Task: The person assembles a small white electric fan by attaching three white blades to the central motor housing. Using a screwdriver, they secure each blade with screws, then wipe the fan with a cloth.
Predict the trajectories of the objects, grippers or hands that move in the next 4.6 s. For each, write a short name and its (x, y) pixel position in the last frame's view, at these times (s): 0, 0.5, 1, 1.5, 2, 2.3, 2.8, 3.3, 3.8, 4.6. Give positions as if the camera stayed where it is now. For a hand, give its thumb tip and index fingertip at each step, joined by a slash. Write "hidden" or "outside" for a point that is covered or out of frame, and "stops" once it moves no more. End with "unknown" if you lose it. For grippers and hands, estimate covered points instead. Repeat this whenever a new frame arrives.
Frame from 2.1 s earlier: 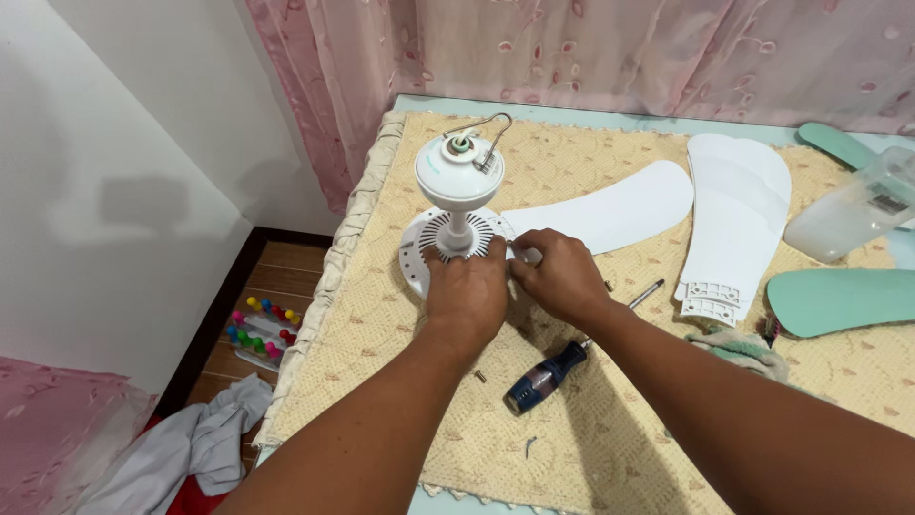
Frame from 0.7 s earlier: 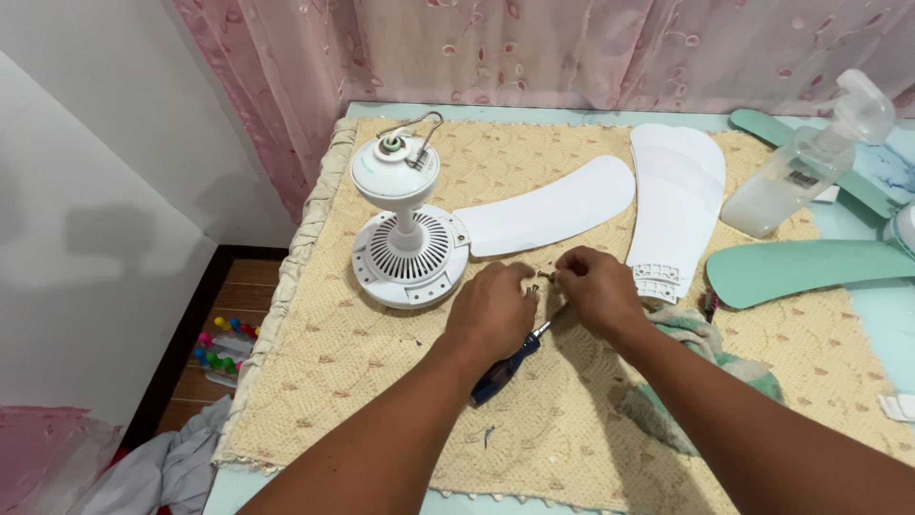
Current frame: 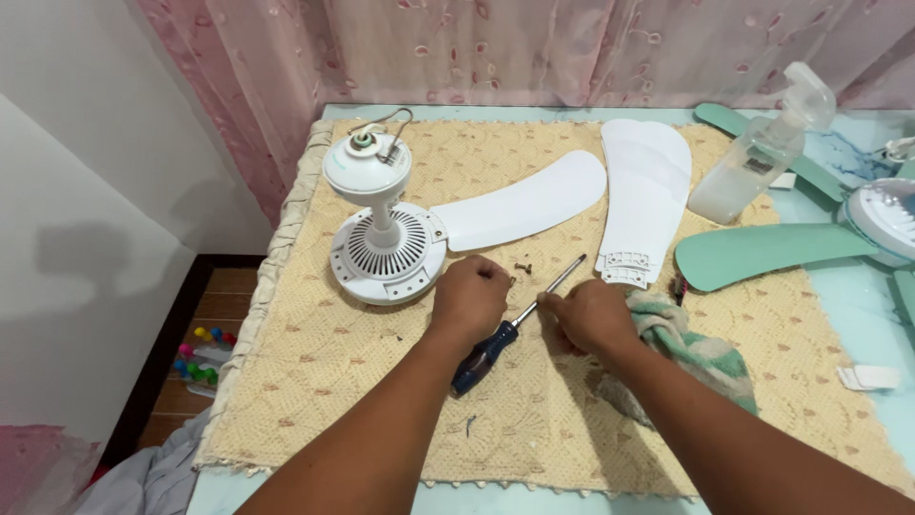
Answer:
screwdriver with dark blue handle: (512, 328) (522, 326) (509, 208) (499, 252) (515, 240) (527, 232) (520, 219) (517, 209) (546, 234) (563, 166)
small dark screw: hidden hidden hidden (442, 210) (454, 198) (463, 195) (462, 170) (464, 158) (430, 156) (446, 187)
left hand: (503, 274)/(502, 281) (494, 292)/(496, 301) (444, 212)/(460, 214) (432, 203)/(446, 205) (442, 194)/(458, 194) (452, 185)/(466, 188) (459, 174)/(476, 174) (512, 199)/(522, 211) (477, 186)/(492, 189) (486, 260)/(460, 223)
right hand: (540, 296)/(564, 335) (543, 281)/(548, 304) (526, 228)/(513, 229) (516, 261)/(512, 261) (529, 253)/(526, 255) (537, 241)/(533, 237) (531, 232)/(521, 237) (530, 221)/(526, 237) (557, 277)/(571, 272) (608, 166)/(607, 151)

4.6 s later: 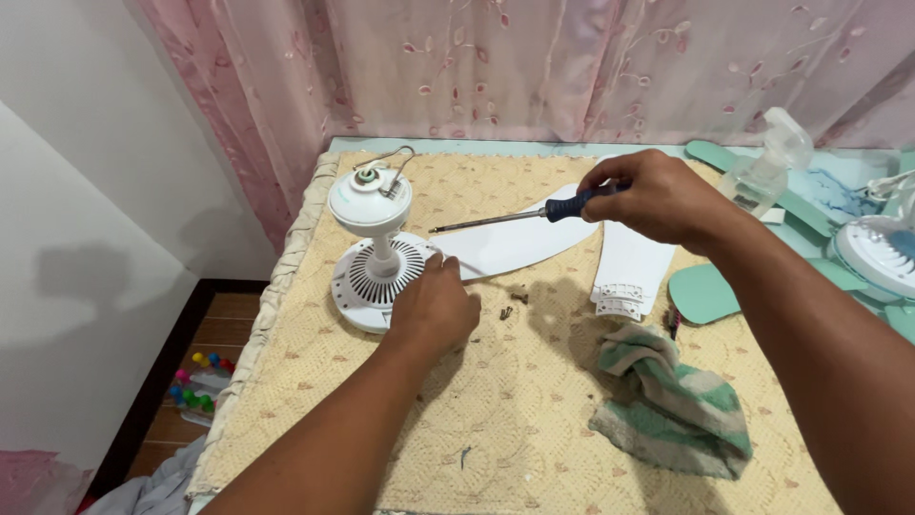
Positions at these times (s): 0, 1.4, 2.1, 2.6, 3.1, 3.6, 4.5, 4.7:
screwdriver with dark blue handle: (543, 213) (451, 185) (423, 175) (421, 174) (424, 170) (416, 167) stops
white fan motor housing: (382, 249) (382, 249) (382, 249) (382, 249) (386, 269) (381, 261) stops
small dark screw: (433, 230) (416, 258) stops
left hand: (471, 301)/(447, 263) (454, 325)/(431, 268) (451, 332)/(433, 268) (448, 292)/(435, 260) (450, 183)/(400, 118) (433, 180)/(413, 160) (429, 185)/(414, 170) (422, 180)/(416, 168)
right hand: (587, 214)/(587, 199) (464, 158)/(453, 114) (408, 134)/(405, 80) (406, 137)/(417, 98) (394, 129)/(424, 109) (395, 134)/(399, 95) (398, 126)/(412, 91) (390, 117)/(406, 84)

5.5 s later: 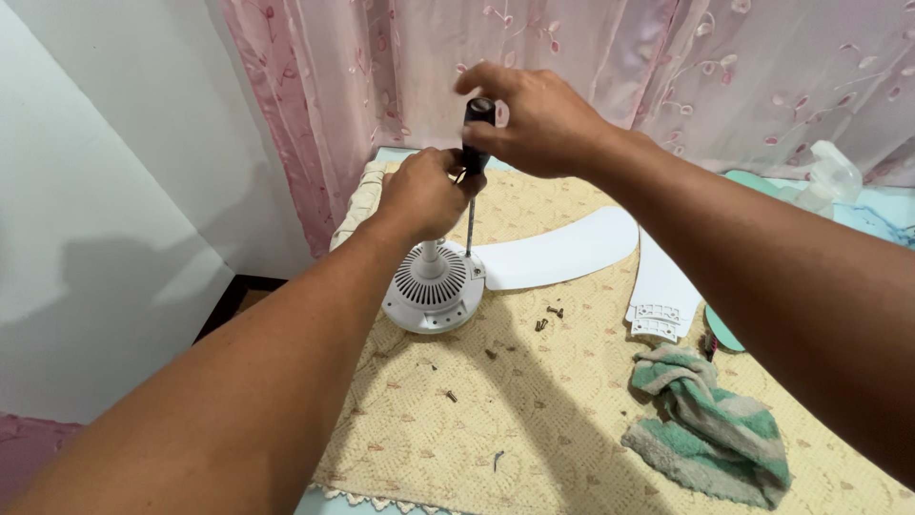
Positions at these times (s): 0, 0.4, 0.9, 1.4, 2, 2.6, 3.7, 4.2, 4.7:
left hand: (485, 181)/(470, 170) (484, 179)/(472, 178) (486, 178)/(470, 172) (484, 184)/(472, 173) (480, 189)/(468, 176) (487, 193)/(468, 176) (482, 211)/(461, 169) (464, 215)/(456, 164) (468, 217)/(455, 166)
right hand: (464, 132)/(462, 84) (456, 136)/(470, 96) (472, 137)/(456, 95) (459, 139)/(456, 98) (473, 142)/(466, 106) (454, 144)/(488, 118) (465, 127)/(486, 111) (468, 136)/(472, 97) (473, 123)/(512, 115)

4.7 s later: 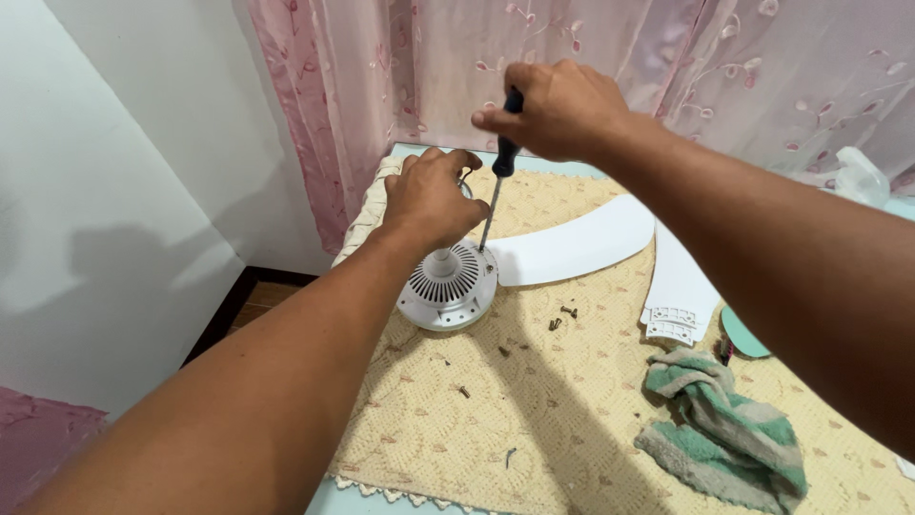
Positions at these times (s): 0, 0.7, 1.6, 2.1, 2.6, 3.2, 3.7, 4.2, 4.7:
screwdriver with dark blue handle: (502, 170) (500, 176) (504, 161) (525, 185) (522, 199) stops
white fan motor housing: (443, 265) (444, 264) (443, 263) (446, 277) (452, 284) stops
left hand: (484, 218)/(471, 166) (480, 216)/(480, 164) (494, 210)/(477, 162) (500, 222)/(503, 186) (512, 226)/(509, 223) (511, 227)/(508, 223) (509, 217)/(505, 211) stops
right hand: (491, 124)/(530, 117) (481, 135)/(522, 122) (514, 129)/(520, 102) (526, 149)/(533, 119) (523, 169)/(532, 139) (523, 167)/(530, 137) (515, 164)/(513, 133) stops

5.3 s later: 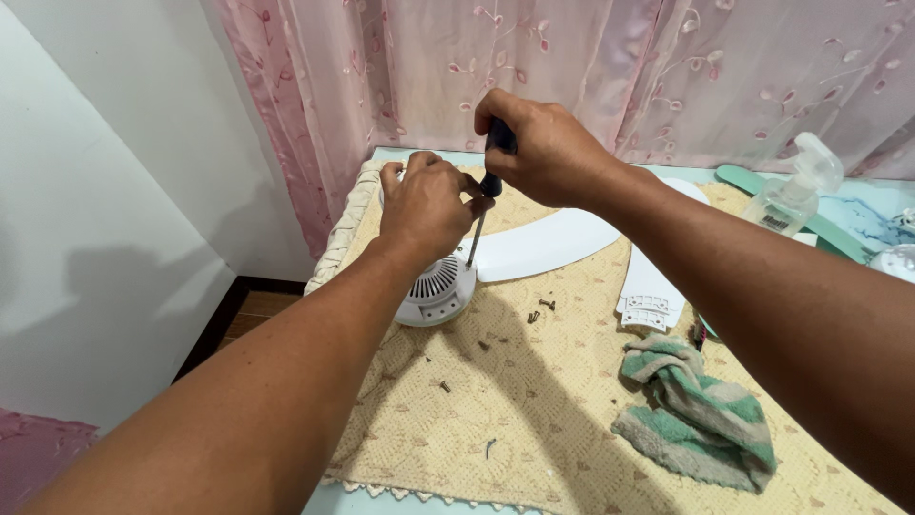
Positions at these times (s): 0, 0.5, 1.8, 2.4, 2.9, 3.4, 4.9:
screwdriver with dark blue handle: (490, 187) (489, 188) (479, 186) stops
left hand: (486, 209)/(483, 204) (485, 210)/(484, 203) (492, 207)/(469, 188) stops
right hand: (491, 154)/(489, 129) (490, 153)/(486, 129) (471, 153)/(500, 130) (456, 149)/(473, 103) (456, 153)/(454, 100) (467, 153)/(453, 110) (460, 144)/(478, 116)

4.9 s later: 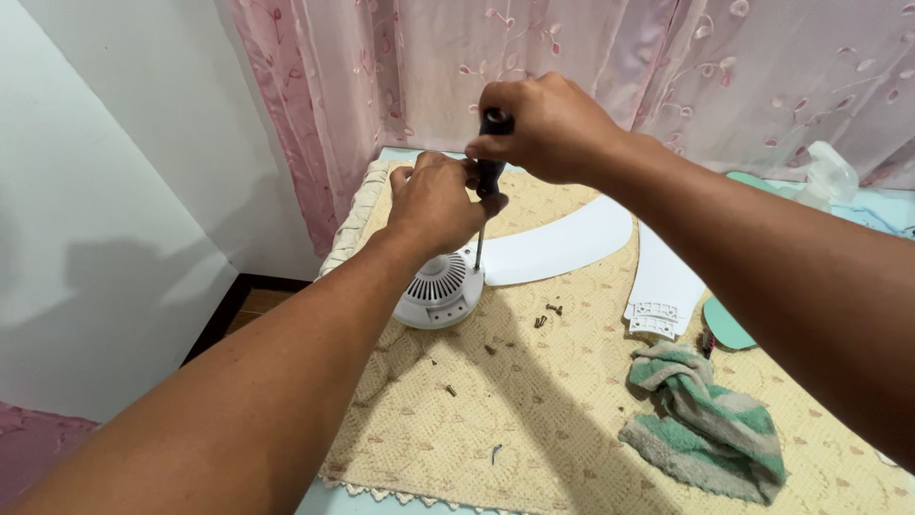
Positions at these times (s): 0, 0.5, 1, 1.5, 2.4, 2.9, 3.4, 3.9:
screwdriver with dark blue handle: (486, 187) (487, 189) (488, 189) (482, 190) (487, 193) (484, 191) (539, 193) (530, 294)
white fan motor housing: (436, 270) (436, 273) (434, 271) (435, 270) (434, 271) (431, 272) (425, 253) (429, 252)
left hand: (500, 205)/(479, 194) (497, 205)/(478, 190) (492, 205)/(477, 191) (494, 204)/(474, 191) (463, 222)/(464, 155) (473, 218)/(453, 152) (410, 186)/(360, 150) (440, 275)/(421, 249)
right hand: (473, 148)/(491, 120) (470, 154)/(516, 138) (475, 151)/(515, 137) (462, 153)/(483, 119) (489, 168)/(481, 119) (476, 159)/(479, 126) (573, 166)/(583, 164) (572, 317)/(567, 294)

